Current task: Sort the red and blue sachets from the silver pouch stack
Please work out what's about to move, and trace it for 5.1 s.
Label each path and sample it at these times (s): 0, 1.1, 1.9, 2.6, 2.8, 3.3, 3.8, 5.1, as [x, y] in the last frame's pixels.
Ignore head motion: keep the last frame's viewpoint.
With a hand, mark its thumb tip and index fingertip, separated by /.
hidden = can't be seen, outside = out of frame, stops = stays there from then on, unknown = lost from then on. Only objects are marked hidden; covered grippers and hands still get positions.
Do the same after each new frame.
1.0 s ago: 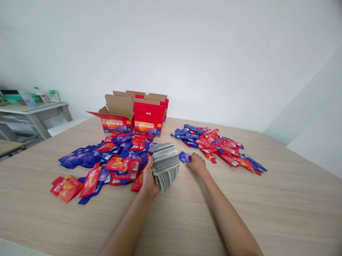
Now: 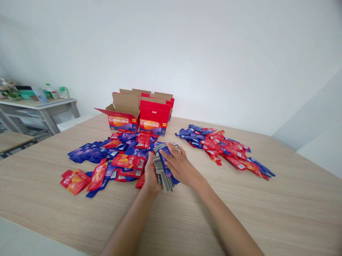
grey striped cloth: [163, 171] [170, 174] [160, 155] [164, 153] [162, 152] [177, 186] [176, 187] [163, 167]
blue sachet: [168, 162] [174, 148] [160, 159] [163, 163] [158, 164] [169, 159] [180, 161] [166, 166]
left hand: [152, 152]/[167, 149] [159, 155]/[175, 152] [140, 155]/[159, 150] [145, 155]/[164, 151] [141, 153]/[160, 149] [160, 158]/[177, 156] [161, 161]/[184, 162] [146, 156]/[165, 152]
right hand: [167, 162]/[160, 152] [174, 156]/[169, 145] [156, 170]/[157, 156] [161, 163]/[158, 157] [160, 167]/[153, 159] [164, 160]/[163, 155] [177, 157]/[177, 158] [170, 171]/[164, 169]

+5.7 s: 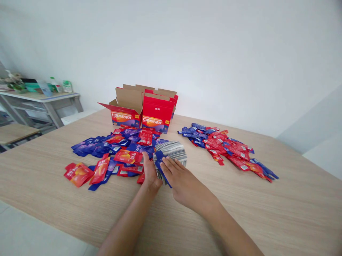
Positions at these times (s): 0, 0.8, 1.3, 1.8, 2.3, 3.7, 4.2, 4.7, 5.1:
grey striped cloth: [172, 154] [175, 151] [169, 154] [175, 179] [172, 154] [167, 154] [169, 176] [167, 172] [165, 167]
blue sachet: [161, 165] [162, 175] [168, 167] [175, 152] [164, 159] [161, 161] [165, 156] [168, 148] [172, 159]
left hand: [146, 151]/[165, 147] [148, 151]/[166, 150] [154, 151]/[172, 148] [157, 154]/[178, 152] [147, 155]/[166, 150] [145, 155]/[163, 152] [150, 152]/[165, 147] [150, 152]/[172, 149] [148, 152]/[170, 149]
right hand: [174, 182]/[159, 165] [157, 193]/[157, 160] [157, 181]/[168, 152] [167, 160]/[174, 145] [155, 170]/[159, 148] [163, 163]/[155, 158] [162, 165]/[159, 160] [168, 161]/[163, 152] [175, 169]/[167, 163]

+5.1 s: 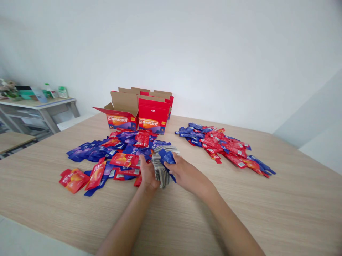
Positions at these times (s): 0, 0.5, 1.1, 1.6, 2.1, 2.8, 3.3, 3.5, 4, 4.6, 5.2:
grey striped cloth: [162, 169] [164, 175] [152, 156] [164, 161] [170, 163] [169, 165] [167, 171] [159, 153] [158, 160] [169, 170] [163, 168]
blue sachet: [168, 160] [163, 151] [135, 149] [128, 158] stops
red sachet: [214, 156] [214, 156] [211, 152] [209, 156] [204, 158] [194, 160] [162, 164] [160, 164] [166, 150] [174, 146] [167, 146]
left hand: [144, 154]/[166, 150] [158, 154]/[170, 152] [136, 149]/[149, 145] [145, 151]/[163, 148] [153, 152]/[170, 149] [163, 156]/[170, 153] [157, 154]/[166, 152] [151, 153]/[161, 150] [155, 154]/[166, 150] [161, 154]/[172, 152] [156, 153]/[168, 150]
right hand: [171, 171]/[163, 165] [169, 160]/[159, 152] [208, 154]/[213, 149] [201, 163]/[204, 160] [200, 161]/[203, 158] [198, 156]/[196, 150] [170, 161]/[164, 164] [166, 174]/[163, 165] [160, 166]/[160, 154] [172, 150]/[171, 142] [168, 155]/[163, 146]

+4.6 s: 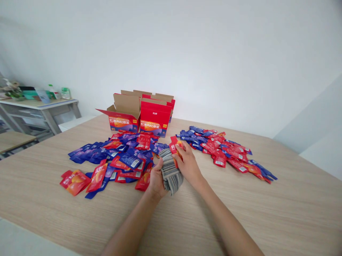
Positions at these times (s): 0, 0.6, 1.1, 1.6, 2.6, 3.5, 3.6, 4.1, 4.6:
grey striped cloth: [170, 173] [164, 171] [168, 177] [165, 156] [169, 154] [168, 159] [169, 159] [165, 164] [163, 162]
red sachet: [176, 149] [170, 149] [169, 149] [153, 160] [157, 167] [166, 174] [166, 174] [176, 171] hidden
left hand: [163, 157]/[174, 155] [158, 156]/[169, 153] [162, 158]/[173, 155] [145, 159]/[158, 156] [147, 158]/[164, 157] [146, 155]/[166, 150] [146, 155]/[165, 150] [144, 156]/[167, 152] [142, 157]/[164, 152]
right hand: [174, 153]/[173, 145] [170, 158]/[165, 149] [168, 157]/[167, 150] [163, 166]/[156, 160] [157, 172]/[157, 157] [166, 178]/[161, 164] [166, 178]/[161, 163] [177, 172]/[169, 161] [177, 182]/[165, 176]

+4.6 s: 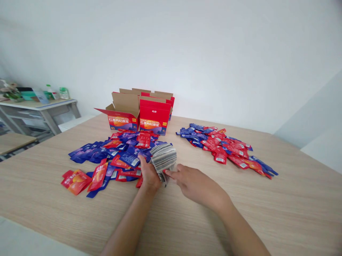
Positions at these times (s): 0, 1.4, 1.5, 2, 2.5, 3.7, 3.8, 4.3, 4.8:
grey striped cloth: [164, 160] [171, 178] [171, 178] [163, 163] [168, 178] [169, 178] [169, 178] [174, 184] [175, 182]
red sachet: hidden [174, 157] [174, 156] [169, 167] [175, 181] [170, 165] [170, 159] [169, 159] [159, 160]
left hand: [142, 155]/[164, 150] [155, 153]/[175, 151] [155, 154]/[176, 152] [152, 154]/[170, 151] [163, 164]/[177, 165] unknown
right hand: [177, 180]/[166, 174] [176, 151]/[174, 142] [172, 152]/[175, 143] [168, 162]/[168, 153] [176, 171]/[173, 166] [169, 164]/[171, 158] [170, 161]/[173, 156] [168, 163]/[172, 162] [167, 176]/[162, 164]

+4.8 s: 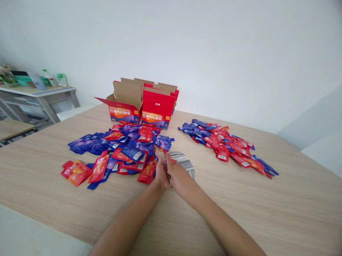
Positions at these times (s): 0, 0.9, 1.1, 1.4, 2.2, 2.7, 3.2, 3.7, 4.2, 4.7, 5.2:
grey striped cloth: [178, 177] [181, 175] [180, 171] [185, 181] [184, 171] [180, 168] [180, 166] [169, 167] [175, 175] [161, 157] [166, 164]
red sachet: [161, 155] [178, 157] [181, 153] [168, 151] [156, 151] [156, 151] [156, 151] hidden hidden hidden hidden
red sachet: [223, 154] [223, 154] [223, 154] [223, 154] [222, 152] [211, 154] [195, 157] [174, 161] [173, 152] [166, 160] [179, 182]
right hand: [170, 171]/[164, 158] [176, 164]/[178, 157] [182, 159]/[180, 157] [173, 149]/[171, 145] [210, 158]/[214, 154] unknown

